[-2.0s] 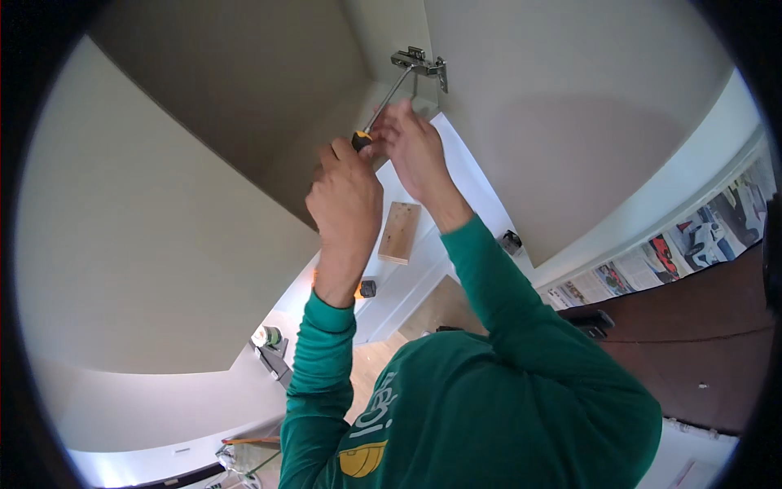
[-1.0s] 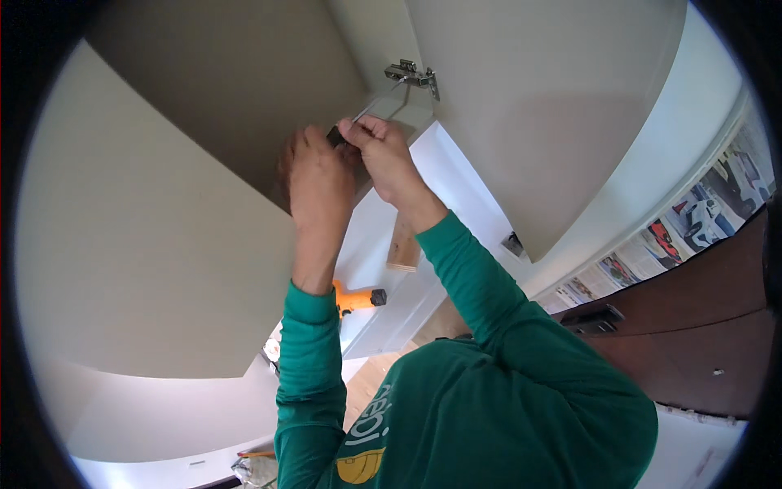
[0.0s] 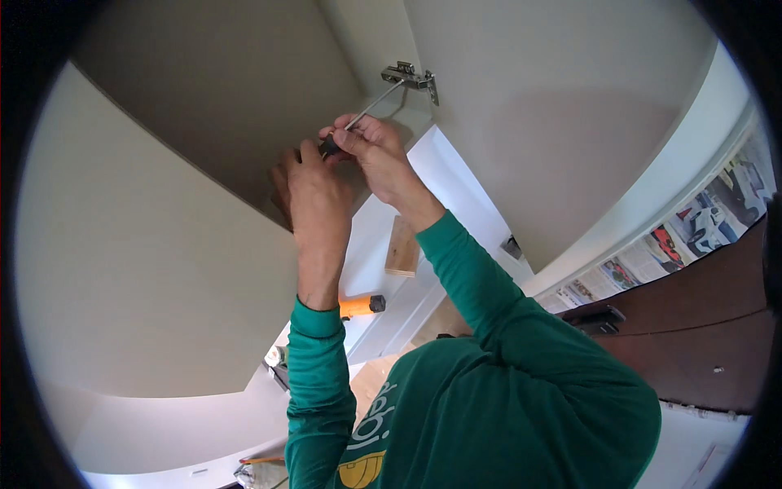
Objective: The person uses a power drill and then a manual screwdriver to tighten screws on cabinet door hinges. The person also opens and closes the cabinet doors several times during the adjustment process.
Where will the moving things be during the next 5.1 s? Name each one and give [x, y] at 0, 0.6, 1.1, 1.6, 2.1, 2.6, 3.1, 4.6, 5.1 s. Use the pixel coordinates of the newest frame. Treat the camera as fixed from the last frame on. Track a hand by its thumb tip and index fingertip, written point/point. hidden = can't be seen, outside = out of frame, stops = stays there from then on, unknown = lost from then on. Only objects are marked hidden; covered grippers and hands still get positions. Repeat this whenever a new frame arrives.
black and yellow screwdriver: [342, 133] [342, 133] [341, 137] [364, 159] [410, 336] [369, 360] [377, 376] [385, 381] [385, 380]
beige cabinet door with plastic film: [550, 116] [550, 116] [550, 116] [550, 116] [529, 102] [356, 124] [331, 120] [303, 134] [303, 134]
left hand: [328, 165]/[319, 158] [327, 171]/[319, 161] [323, 168]/[326, 149] [356, 192]/[343, 187] [420, 349]/[419, 337] [386, 375]/[385, 366] [399, 380]/[391, 388] [407, 383]/[397, 394] [408, 382]/[398, 395]
right hand: [339, 129]/[335, 126] [334, 133]/[337, 129] [342, 138]/[337, 120] [417, 232]/[418, 206] [523, 265]/[499, 240] [454, 255]/[434, 254] [472, 257]/[450, 266] [462, 268]/[433, 283] [460, 268]/[430, 286]

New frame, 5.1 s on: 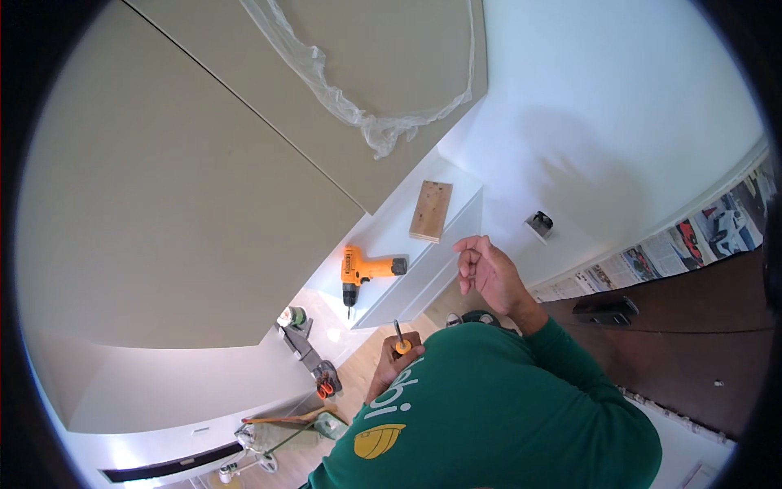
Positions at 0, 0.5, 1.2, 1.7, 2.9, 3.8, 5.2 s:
black and yellow screwdriver: [402, 344] [401, 342] [366, 342] [371, 320] [363, 335] [368, 332] [425, 311]
beige cabinet door with plastic film: [360, 76] [360, 76] [360, 76] [360, 76] [360, 76] [367, 65] [353, 49]
left hand: [425, 347]/[412, 360] [423, 346]/[409, 357] [392, 331]/[394, 339] [391, 312]/[394, 325] [377, 324]/[389, 340] [383, 324]/[392, 335] [446, 319]/[433, 332]
right hand: [489, 235]/[457, 250] [480, 240]/[451, 254] [397, 180]/[381, 180] [397, 172]/[383, 167] [428, 172]/[414, 179] [426, 175]/[401, 188] [474, 255]/[460, 259]

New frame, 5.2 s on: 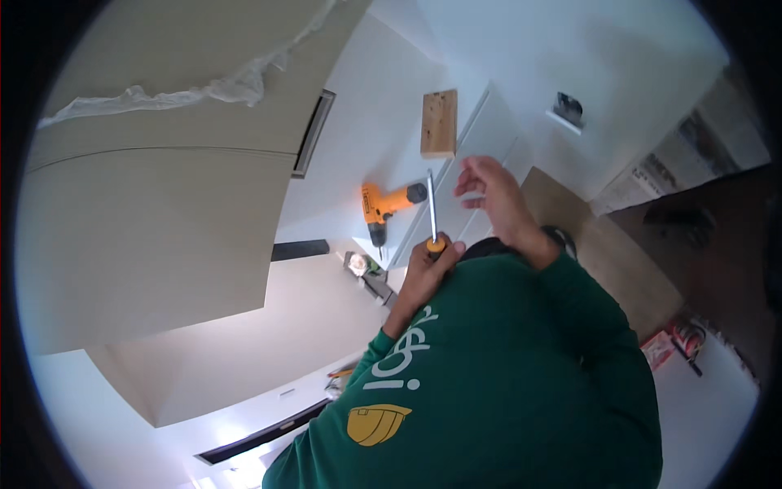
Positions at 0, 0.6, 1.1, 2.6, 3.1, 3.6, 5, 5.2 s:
black and yellow screwdriver: [435, 240] [462, 233] [455, 237] hidden hidden hidden [490, 339] [481, 353]
left hand: [461, 246]/[450, 263] [485, 246]/[470, 257] [478, 243]/[469, 257] unknown
right hand: [475, 162]/[464, 170] [532, 170]/[510, 171] [517, 165]/[501, 169] [420, 156]/[416, 167] [548, 46]/[551, 22] [576, 65]/[579, 37] [571, 28]/[575, 0] [539, 53]/[549, 28]

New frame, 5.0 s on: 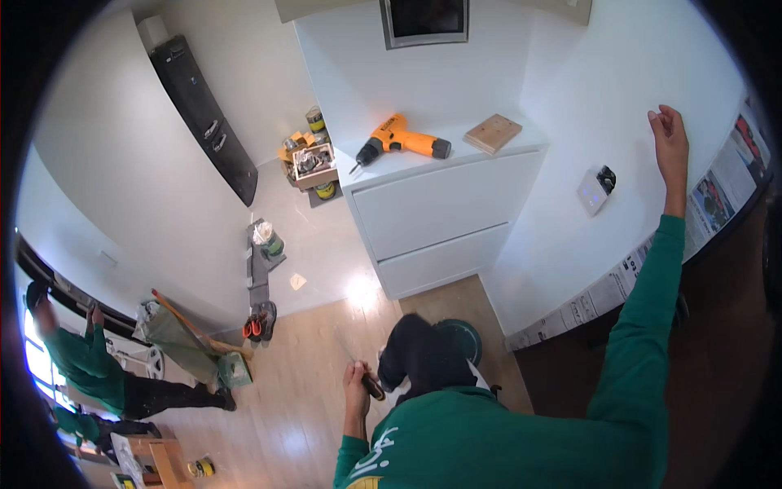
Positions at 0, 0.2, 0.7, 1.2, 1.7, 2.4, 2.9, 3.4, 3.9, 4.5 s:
black and yellow screwdriver: [362, 373] [340, 383] [293, 310] [296, 329] [345, 350] outside outside outside stops
beige cabinet door with plastic film: [550, 7] [550, 7] outside outside [631, 9] [647, 20] stops
left hand: [358, 362]/[366, 366] [330, 371]/[338, 374] [291, 292]/[298, 299] [301, 318]/[305, 324] [343, 331]/[353, 338] outside outside outside outside outside
right hand: [650, 112]/[658, 107] [627, 108]/[639, 104] outside/[510, 6] [583, 4]/[558, 17] [653, 50]/[637, 40] [696, 95]/[657, 65] outside outside outside outside

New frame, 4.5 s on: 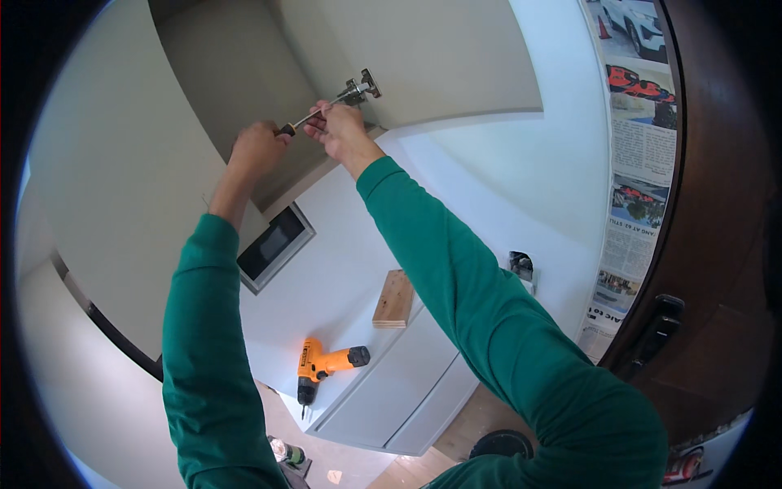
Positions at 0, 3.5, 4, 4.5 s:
black and yellow screwdriver: [293, 127] outside outside hidden
left hand: [286, 135]/[276, 137] outside outside unknown
right hand: [325, 103]/[319, 103] [300, 252]/[296, 209] unknown

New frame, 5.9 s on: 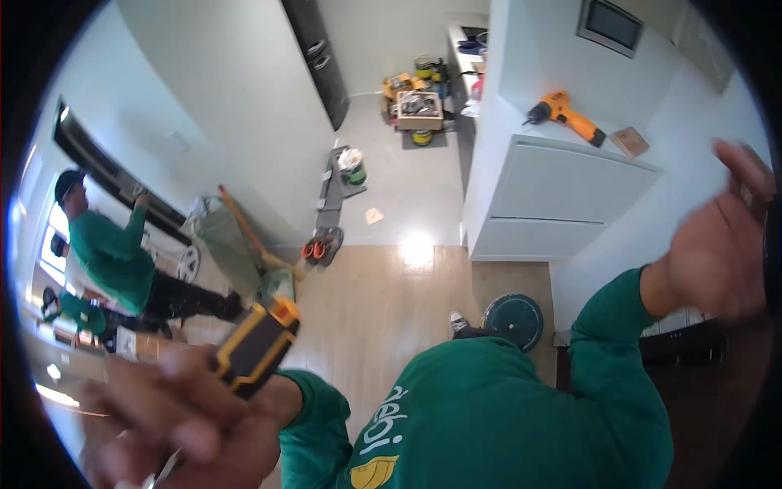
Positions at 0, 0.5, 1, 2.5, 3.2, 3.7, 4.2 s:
black and yellow screwdriver: [214, 391] [383, 320] [393, 307] [399, 276] [439, 293] [461, 262] [527, 174]
orange cordless drill: [562, 114] [548, 110] [559, 156] [421, 313] [451, 329] [480, 299] [554, 193]
left hand: [140, 486]/[123, 419] [364, 292]/[383, 291] [381, 282]/[394, 267] [390, 279]/[418, 269] [435, 292]/[459, 288] [469, 259]/[485, 253] [533, 147]/[555, 155]

